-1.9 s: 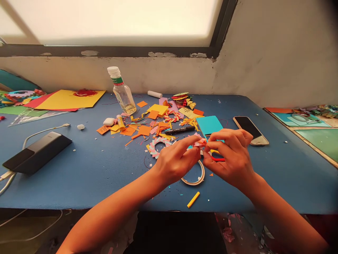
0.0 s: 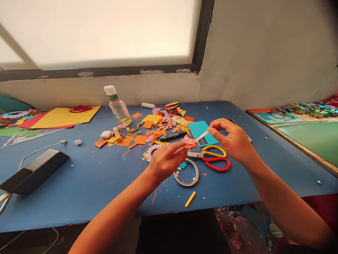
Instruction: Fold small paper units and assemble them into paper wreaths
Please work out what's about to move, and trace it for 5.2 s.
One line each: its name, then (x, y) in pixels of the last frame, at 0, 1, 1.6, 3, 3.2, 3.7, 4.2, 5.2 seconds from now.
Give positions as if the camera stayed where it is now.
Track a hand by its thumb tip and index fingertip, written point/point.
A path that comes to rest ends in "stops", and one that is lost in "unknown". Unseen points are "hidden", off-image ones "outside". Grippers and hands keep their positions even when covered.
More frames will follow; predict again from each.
pink and orange folded paper flower: (190, 142) (181, 139) (183, 141) (181, 139) (177, 137) (160, 139) (142, 133) (142, 131)
pink and white paper wreath: (154, 152) (154, 152) (154, 152) (154, 152) (154, 152) (154, 152) (154, 152) (167, 135)
white tape backing strip: (203, 135) (194, 148) (184, 159) (226, 150) (226, 151) (225, 153) stops
left hand: (185, 152)/(187, 150) (179, 142)/(181, 143) (181, 146)/(183, 146) (180, 143)/(181, 145) (176, 139)/(175, 141) (160, 140)/(157, 142) (143, 130)/(138, 131) (143, 132)/(139, 127)
right hand: (210, 129)/(210, 131) (205, 158)/(203, 167) (182, 171)/(179, 175) (237, 148)/(233, 147) (217, 138)/(214, 139) (213, 120)/(212, 122) (201, 125)/(200, 127) (175, 141)/(178, 142)

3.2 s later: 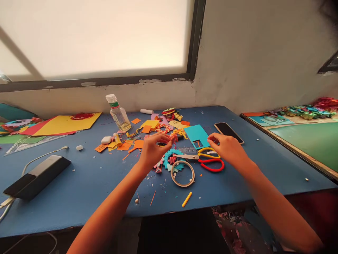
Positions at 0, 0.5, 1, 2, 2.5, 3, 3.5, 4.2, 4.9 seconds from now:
pink and orange folded paper flower: (173, 140) (158, 143) (141, 137) (141, 135) (150, 141) (170, 145) (199, 140) (209, 141) (212, 144)
pink and white paper wreath: (158, 165) (158, 165) (158, 165) (170, 139) (211, 149) (226, 145) (231, 147) (230, 152) (230, 152)
left hand: (172, 142)/(171, 144) (158, 143)/(154, 145) (142, 134)/(137, 136) (142, 136)/(138, 131) (151, 143)/(148, 138) (174, 150)/(170, 142) (202, 143)/(200, 134) (209, 146)/(211, 141) (209, 146)/(213, 142)
right hand: (210, 140)/(208, 142) (208, 124)/(207, 125) (196, 128)/(195, 131) (171, 144)/(175, 145) (212, 152)/(215, 144) (229, 146)/(231, 140) (240, 145)/(243, 140) (218, 146)/(214, 144) (219, 145)/(215, 142)

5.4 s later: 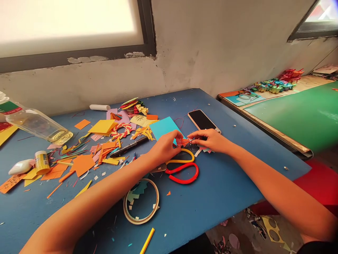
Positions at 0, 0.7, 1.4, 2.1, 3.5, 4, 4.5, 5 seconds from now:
pink and orange folded paper flower: (183, 143) (182, 142) (185, 143) (185, 143) (185, 137) stops
left hand: (179, 147)/(183, 141) (181, 147)/(183, 143) (182, 147)/(184, 142) (183, 147)/(184, 142) (186, 142)/(188, 139) (187, 135)/(186, 131) (190, 139)/(186, 136) (189, 136)/(187, 136)
right hand: (192, 142)/(187, 138) (191, 140)/(190, 139) (192, 139)/(192, 140) (192, 139)/(192, 140) (192, 137)/(189, 136) (195, 137)/(193, 133) (194, 138)/(191, 136) (195, 138)/(190, 135)

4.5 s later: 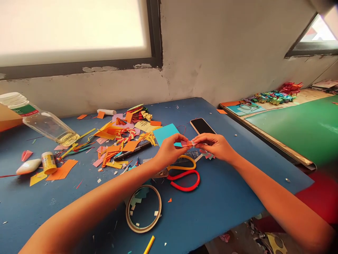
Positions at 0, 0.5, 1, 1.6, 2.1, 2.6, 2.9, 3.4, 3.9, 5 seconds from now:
pink and orange folded paper flower: (187, 144) (188, 144) (188, 148) (188, 149) (189, 147) (184, 143) (174, 141) (124, 176) (101, 207) (109, 206)
left hand: (192, 146)/(189, 144) (192, 143)/(189, 144) (193, 147)/(190, 146) (193, 147)/(192, 149) (192, 144)/(192, 146) (187, 139)/(187, 141) (173, 135)/(175, 137) (118, 170)/(124, 168) (101, 215)/(79, 217) (99, 215)/(97, 212)
right hand: (196, 146)/(193, 143) (197, 145)/(193, 143) (196, 147)/(191, 146) (196, 147)/(191, 146) (197, 146)/(193, 144) (197, 144)/(193, 142) (198, 140)/(193, 139) (135, 193)/(131, 170) (99, 224)/(107, 188) (116, 200)/(105, 196)

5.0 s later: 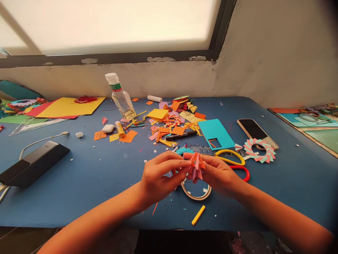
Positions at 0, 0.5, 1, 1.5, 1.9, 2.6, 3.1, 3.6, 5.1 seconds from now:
pink and orange folded paper flower: (196, 166) (194, 166) (190, 162) (191, 166) (192, 163) (193, 162) (192, 159) (189, 159) (192, 163)
left hand: (188, 170)/(195, 166) (189, 170)/(194, 167) (185, 165)/(188, 163) (187, 168)/(189, 166) (186, 165)/(187, 169) (182, 168)/(190, 163) (187, 166)/(193, 160) (187, 169)/(189, 163) (190, 167)/(192, 166)
right hand: (200, 163)/(186, 159) (197, 168)/(185, 155) (192, 169)/(185, 154) (189, 180)/(185, 156) (192, 173)/(183, 158) (193, 174)/(184, 159) (192, 163)/(184, 164) (187, 168)/(182, 151) (191, 165)/(186, 165)

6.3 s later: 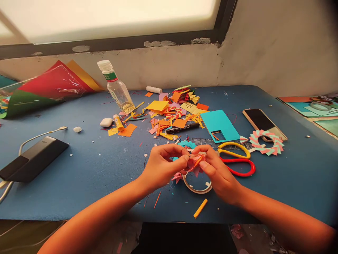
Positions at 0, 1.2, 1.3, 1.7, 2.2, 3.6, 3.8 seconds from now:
pink and orange folded paper flower: (195, 163) (192, 156) (192, 155) (191, 155) (189, 154) (191, 152) (192, 151)
left hand: (192, 157)/(188, 160) (183, 147)/(181, 150) (184, 147)/(181, 147) (191, 152)/(185, 150) (190, 153)/(186, 151) (193, 154)/(189, 155) (193, 154)/(189, 155)
right hand: (199, 159)/(194, 158) (196, 154)/(190, 146) (195, 153)/(189, 147) (194, 154)/(188, 146) (192, 159)/(185, 147) (191, 155)/(186, 152) (191, 155)/(187, 153)

